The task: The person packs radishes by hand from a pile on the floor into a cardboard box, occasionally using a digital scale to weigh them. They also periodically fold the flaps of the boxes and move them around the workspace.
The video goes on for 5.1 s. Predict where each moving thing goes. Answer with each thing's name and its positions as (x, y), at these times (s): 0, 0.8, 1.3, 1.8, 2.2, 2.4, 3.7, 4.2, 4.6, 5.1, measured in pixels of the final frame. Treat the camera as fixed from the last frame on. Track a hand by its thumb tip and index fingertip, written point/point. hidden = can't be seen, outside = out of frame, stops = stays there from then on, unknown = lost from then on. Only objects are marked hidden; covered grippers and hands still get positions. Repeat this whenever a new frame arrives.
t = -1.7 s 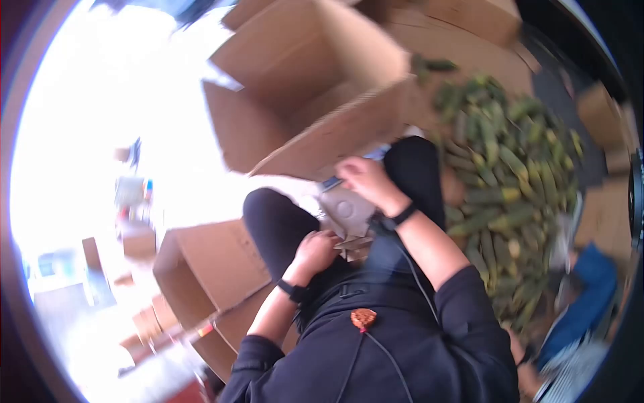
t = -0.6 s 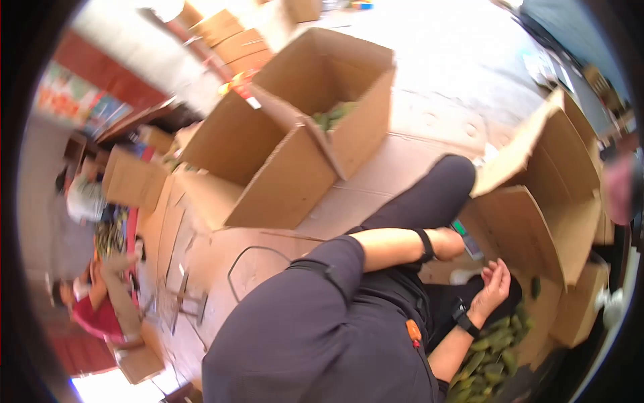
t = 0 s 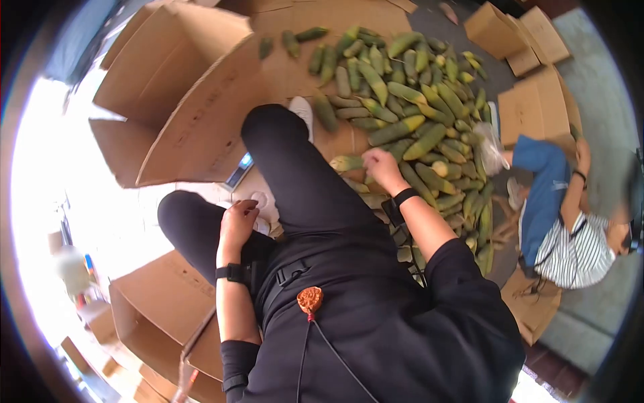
long gray-green radish: hidden (367, 207) (367, 207) (367, 207) (367, 207) (367, 207) (367, 207) (373, 203) (372, 205) (382, 170)
left hand: (256, 210)/(254, 203) (257, 223)/(256, 214) (256, 224)/(255, 216) (254, 223)/(254, 215) (256, 222)/(256, 215) (257, 223)/(257, 215) (260, 222)/(258, 220) (261, 222)/(259, 219) (261, 223)/(260, 219) (261, 219)/(260, 214)
right hand: (369, 157)/(364, 160) (395, 252)/(395, 255) (382, 253)/(383, 247) (371, 240)/(372, 236) (364, 223)/(365, 228) (363, 225)/(366, 230) (337, 222)/(336, 221) (349, 206)/(347, 206) (347, 212)/(344, 213) (371, 189)/(373, 178)

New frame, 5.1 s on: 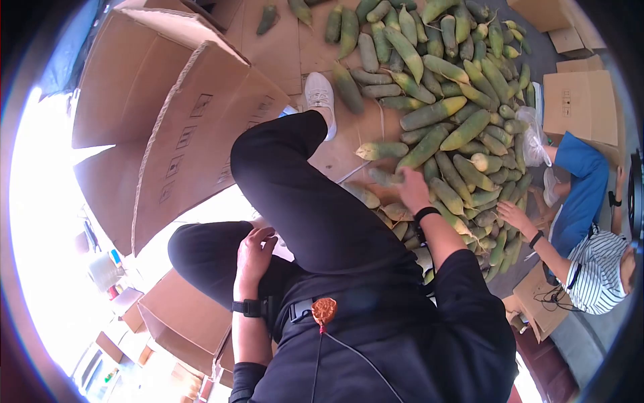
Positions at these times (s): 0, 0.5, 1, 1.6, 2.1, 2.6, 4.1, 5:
large open cardboard box: (166, 126) (166, 126) (166, 126) (166, 101) (172, 114) (179, 114) (175, 125) (174, 123)
long gray-green radish: (414, 167) (434, 116) (83, 78) hidden hidden hidden hidden hidden
left hand: (273, 239)/(273, 232) (257, 233)/(256, 222) (131, 276)/(107, 281) (146, 220)/(141, 220) (148, 223)/(145, 224) (152, 224)/(144, 221) stops
right hand: (401, 185)/(404, 171) (482, 127)/(491, 113) unknown

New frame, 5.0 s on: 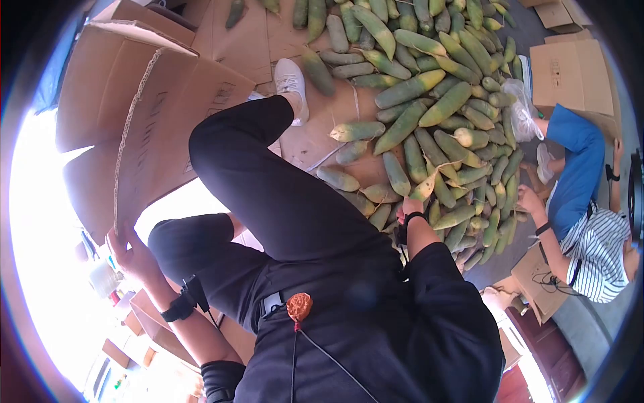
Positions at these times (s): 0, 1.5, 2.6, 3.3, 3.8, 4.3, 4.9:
large open cardboard box: (141, 126) (128, 112) (132, 122) (133, 117) stops
green radish with long thin root: (423, 188) (423, 188) (423, 188) (423, 188) (409, 201) (401, 200) (400, 191)
left hand: (125, 224)/(121, 222) (140, 226)/(118, 231) (139, 223)/(121, 223) stops

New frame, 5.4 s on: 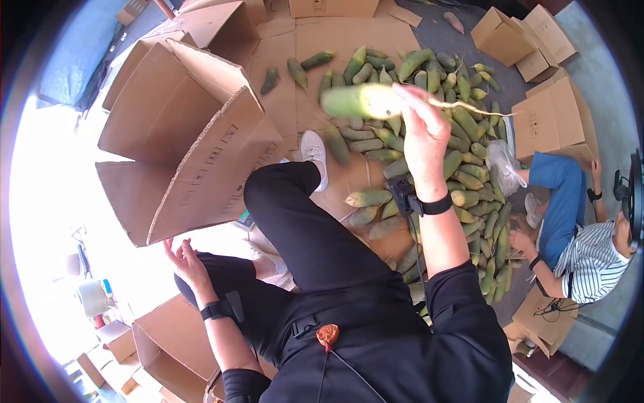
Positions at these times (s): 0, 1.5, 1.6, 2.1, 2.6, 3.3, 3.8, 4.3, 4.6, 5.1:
green radish with pale yellow tip: (368, 198) (368, 198) (368, 198) (369, 194) (371, 197) (375, 200) (367, 161) (298, 57) (155, 131) hidden
left hand: (183, 242)/(164, 237) (163, 239)/(150, 228) (160, 238)/(144, 230) (186, 236)/(165, 234) (189, 236)/(173, 232) (190, 236)/(171, 231) (188, 235)/(171, 231) (182, 237)/(178, 232) stops
right hand: (406, 103)/(399, 89) (321, 139)/(314, 136) (357, 158)/(354, 155) (361, 203)/(359, 199) (350, 204)/(346, 199) (360, 213)/(358, 211) (378, 159)/(382, 152) (334, 64)/(337, 39) (172, 141)/(169, 116) (239, 130)/(235, 124)

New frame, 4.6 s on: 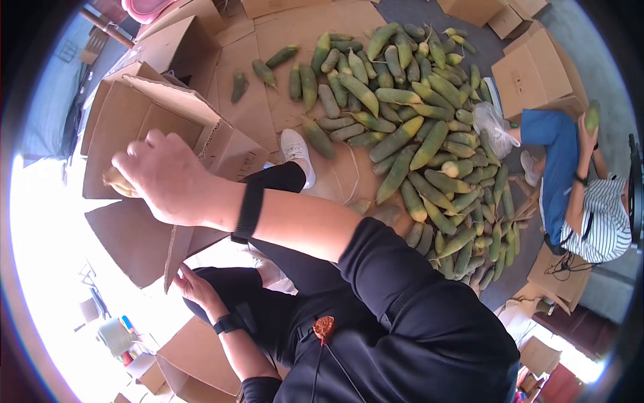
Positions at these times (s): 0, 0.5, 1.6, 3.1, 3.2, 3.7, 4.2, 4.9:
large open cardboard box: (166, 176) (164, 182) (180, 182) (167, 188) (163, 187) (155, 191) (170, 187) (179, 186)
short green radish: (354, 207) (354, 207) (354, 207) (224, 104) (165, 114) (171, 180) hidden hidden
right hand: (138, 187)/(128, 165) (195, 161)/(188, 158) (373, 195)/(372, 192) (285, 17)/(271, 37) outside/(186, 9) (132, 174)/(137, 175) (214, 131)/(211, 139) (370, 220)/(369, 218)

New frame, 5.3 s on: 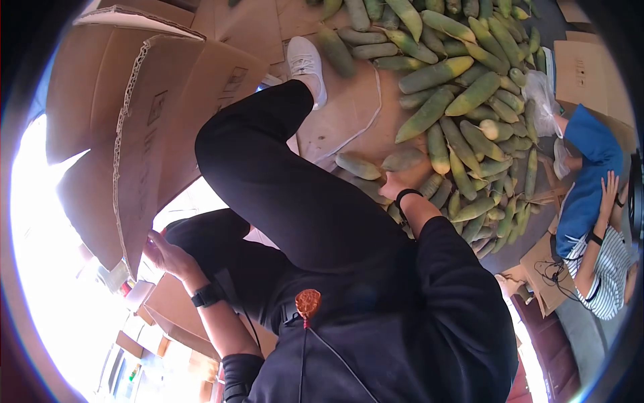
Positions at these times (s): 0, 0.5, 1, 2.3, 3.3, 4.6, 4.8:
large open cardboard box: (141, 131) (145, 129) (135, 128) (131, 140) (141, 130) (123, 143) (117, 146)
stubby green radish with thin root: (370, 189) (370, 189) (370, 189) (370, 189) (370, 189) (385, 196) (379, 178)
right hand: (379, 191)/(387, 179) (365, 183)/(379, 163) (353, 172)/(366, 177) (351, 59)/(343, 56) (403, 191)/(401, 187) (427, 179)/(426, 186) (432, 170)/(429, 178)

